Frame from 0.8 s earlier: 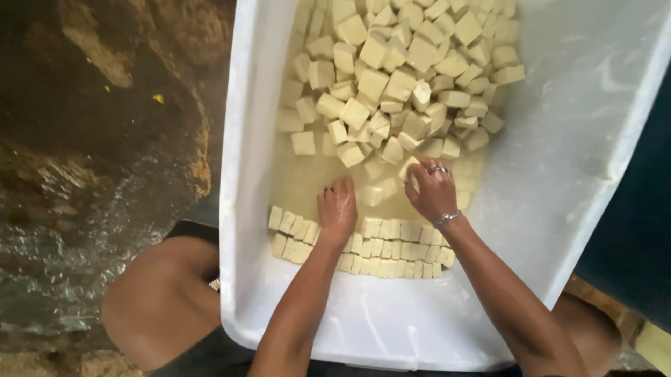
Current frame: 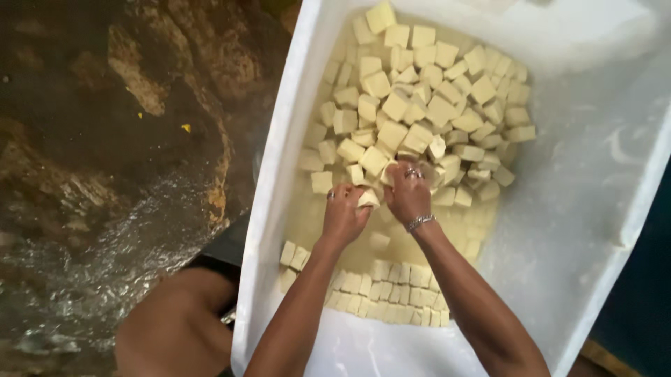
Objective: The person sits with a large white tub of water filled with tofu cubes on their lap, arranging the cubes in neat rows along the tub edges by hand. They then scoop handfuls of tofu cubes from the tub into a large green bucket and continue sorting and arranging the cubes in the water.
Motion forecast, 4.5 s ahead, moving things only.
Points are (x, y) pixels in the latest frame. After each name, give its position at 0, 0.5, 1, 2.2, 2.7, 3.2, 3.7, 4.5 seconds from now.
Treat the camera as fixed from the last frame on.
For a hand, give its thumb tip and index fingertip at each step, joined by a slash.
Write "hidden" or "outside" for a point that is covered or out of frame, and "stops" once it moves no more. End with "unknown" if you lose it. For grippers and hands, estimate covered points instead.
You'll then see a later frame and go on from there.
pale tofu cube: (368, 199) (384, 205) (331, 210) (335, 224) (333, 243) hidden hidden hidden
small handful of tofu cubes: (390, 174) (416, 138) (376, 153) (355, 253) (360, 262) (370, 270) (376, 268) (376, 268)
left hand: (369, 209)/(365, 193) (392, 215)/(388, 193) (342, 221)/(339, 203) (344, 240)/(343, 222) (331, 245)/(335, 234) (342, 257)/(343, 245) (347, 256)/(347, 240) (344, 206)/(334, 193)
right hand: (386, 184)/(391, 166) (410, 153)/(420, 136) (380, 162)/(392, 144) (360, 256)/(347, 241) (362, 257)/(360, 237) (356, 252)/(349, 241) (379, 244)/(380, 232) (366, 247)/(364, 232)

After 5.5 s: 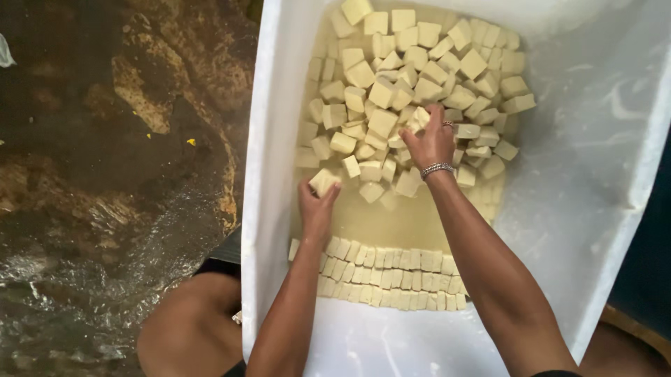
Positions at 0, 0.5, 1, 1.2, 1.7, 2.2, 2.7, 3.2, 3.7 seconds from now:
pale tofu cube: (324, 183) (368, 162) (344, 167) (327, 195) (369, 209) (407, 222) (356, 223) (275, 224) (239, 225)
large handful of tofu cubes: (416, 121) (395, 120) (375, 120) (372, 106) (421, 182) (472, 213) (434, 219) (370, 191) hidden
left hand: (339, 183)/(318, 174) (385, 172)/(365, 156) (354, 167)/(348, 158) (323, 200)/(343, 170) (382, 203)/(370, 195) (426, 215)/(414, 199) (397, 194)/(427, 204) (298, 203)/(298, 186) (266, 200)/(265, 184)
right hand: (404, 133)/(430, 112) (393, 131)/(397, 112) (387, 138)/(369, 118) (387, 128)/(373, 102) (414, 196)/(431, 168) (459, 227)/(491, 199) (417, 240)/(453, 210) (357, 213)/(383, 175) (335, 231)/(327, 214)

